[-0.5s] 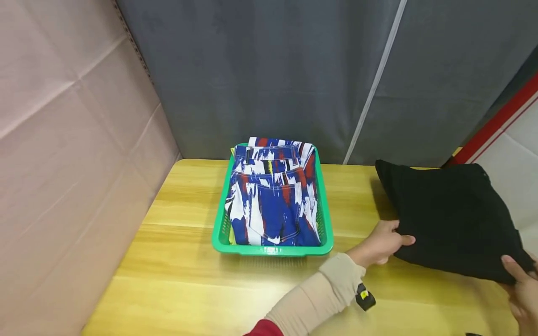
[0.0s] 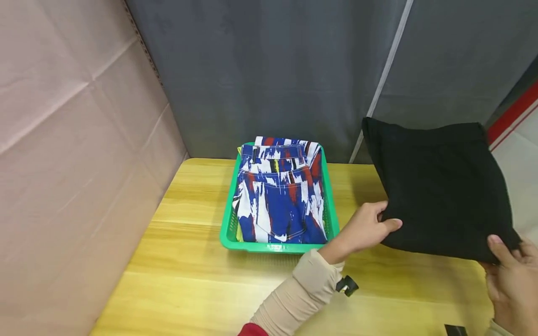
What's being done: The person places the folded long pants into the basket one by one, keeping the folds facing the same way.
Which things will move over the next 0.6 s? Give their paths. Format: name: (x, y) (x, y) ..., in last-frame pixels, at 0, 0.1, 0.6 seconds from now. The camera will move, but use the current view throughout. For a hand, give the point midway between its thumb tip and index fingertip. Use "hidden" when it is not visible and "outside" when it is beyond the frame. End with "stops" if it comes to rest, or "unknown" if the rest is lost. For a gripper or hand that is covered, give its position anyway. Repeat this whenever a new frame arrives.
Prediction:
folded black pants: (441, 189) (429, 186) (377, 179)
left hand: (406, 220) (396, 218) (342, 203)

